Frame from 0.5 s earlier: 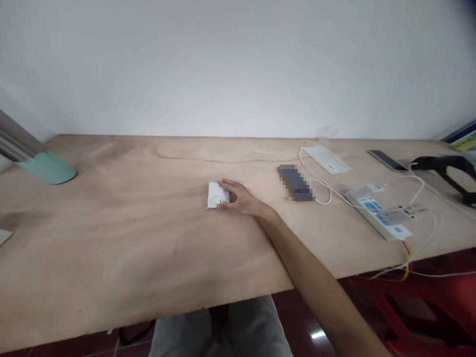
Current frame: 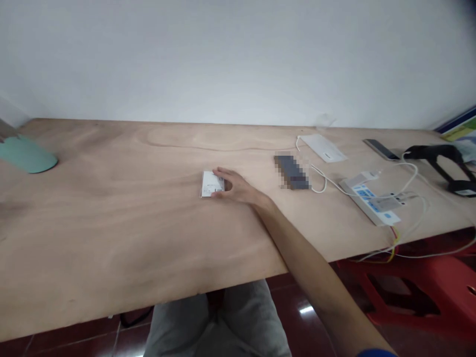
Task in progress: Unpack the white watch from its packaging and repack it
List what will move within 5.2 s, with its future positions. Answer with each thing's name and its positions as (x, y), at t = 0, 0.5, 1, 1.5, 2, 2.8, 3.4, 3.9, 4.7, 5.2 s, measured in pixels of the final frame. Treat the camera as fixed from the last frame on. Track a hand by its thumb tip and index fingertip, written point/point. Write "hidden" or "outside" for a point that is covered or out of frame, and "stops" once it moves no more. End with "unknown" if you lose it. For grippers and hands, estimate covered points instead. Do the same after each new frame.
small white watch packet: (213, 183) (212, 184) (213, 182) (205, 183) (203, 178) (200, 172) (201, 170) stops
right hand: (213, 196)/(213, 170) (212, 196)/(212, 171) (212, 196)/(211, 171) (205, 195)/(206, 171) (203, 190)/(204, 166) (200, 188)/(200, 159) (201, 186)/(201, 153) (203, 184)/(202, 153) (202, 185)/(198, 156) unknown

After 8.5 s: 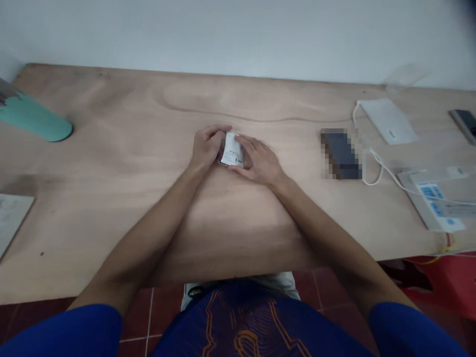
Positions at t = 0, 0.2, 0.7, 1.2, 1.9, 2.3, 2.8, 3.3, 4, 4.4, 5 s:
small white watch packet: (233, 150) (231, 149) (237, 146) (249, 149) (246, 147) (244, 148) (244, 151) (243, 153) (249, 147) (254, 149) (254, 153)
left hand: (222, 133)/(231, 128) (222, 134)/(231, 128) (236, 134)/(231, 130) (236, 147)/(244, 137) (230, 145)/(233, 133) (232, 141)/(231, 134) (233, 139)/(232, 138) (235, 139)/(235, 139) (239, 145)/(240, 137) (246, 136)/(237, 130) (243, 139)/(240, 143)
right hand: (229, 170)/(234, 136) (229, 170)/(234, 139) (236, 170)/(247, 125) (249, 157)/(249, 129) (249, 158)/(250, 127) (249, 158)/(247, 128) (238, 158)/(245, 133) (236, 157)/(245, 137) (247, 150)/(249, 137) (257, 140)/(252, 137) (263, 133)/(257, 135)

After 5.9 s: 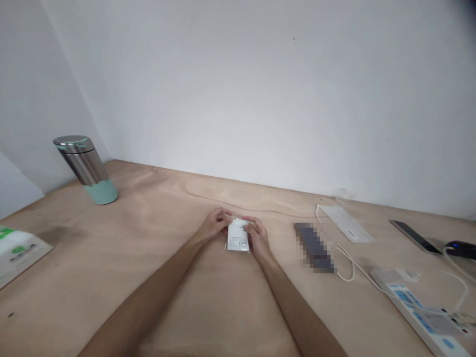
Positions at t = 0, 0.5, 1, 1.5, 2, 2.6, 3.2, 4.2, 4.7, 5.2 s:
left hand: (234, 219)/(232, 216) (237, 224)/(237, 218) (238, 225)/(237, 217) (242, 231)/(238, 224) (237, 218)/(234, 228) (235, 216)/(228, 223) (237, 221)/(230, 223) (233, 217)/(234, 216) (237, 222)/(230, 215) (237, 224)/(236, 215)
right hand: (245, 225)/(244, 219) (245, 226)/(244, 219) (244, 223)/(242, 215) (243, 225)/(246, 213) (246, 225)/(250, 211) (238, 226)/(239, 215) (238, 227)/(240, 216) (238, 226)/(241, 215) (243, 221)/(246, 221) (248, 221)/(250, 214)

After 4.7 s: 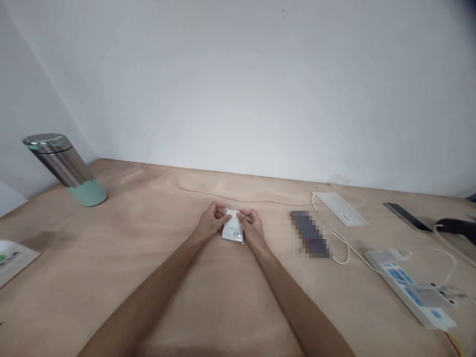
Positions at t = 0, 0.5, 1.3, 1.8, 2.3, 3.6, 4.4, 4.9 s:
small white watch packet: (234, 226) (236, 224) (234, 223) (233, 220) (232, 218) stops
left hand: (231, 215)/(224, 209) (232, 217)/(230, 208) (226, 219)/(229, 206) (227, 218)/(228, 202) (224, 212)/(229, 205) (224, 207)/(221, 208) (230, 224)/(230, 210) (227, 224)/(230, 204)
right hand: (238, 214)/(241, 214) (243, 213)/(245, 206) (243, 217)/(243, 206) (243, 215)/(242, 211) (242, 215)/(241, 212) (238, 218)/(240, 215) (246, 214)/(245, 208) (243, 216)/(246, 205)

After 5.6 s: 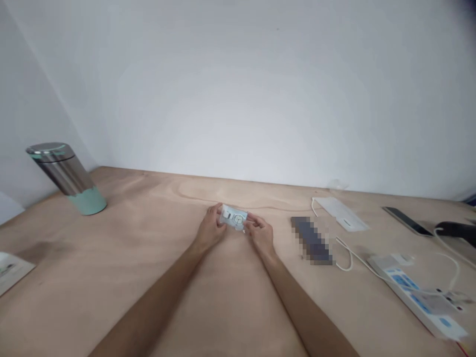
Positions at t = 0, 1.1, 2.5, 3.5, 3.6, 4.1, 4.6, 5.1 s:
left hand: (223, 224)/(222, 204) (227, 218)/(228, 222) (232, 228)/(228, 208) (226, 229)/(228, 211) (226, 230)/(229, 212) (227, 230)/(229, 213) (224, 225)/(225, 211) (223, 225)/(222, 214)
right hand: (246, 220)/(246, 213) (249, 215)/(251, 213) (245, 219)/(252, 208) (239, 229)/(236, 219) (239, 229)/(236, 221) (240, 229)/(236, 222) (240, 224)/(239, 217) (243, 224)/(241, 219)

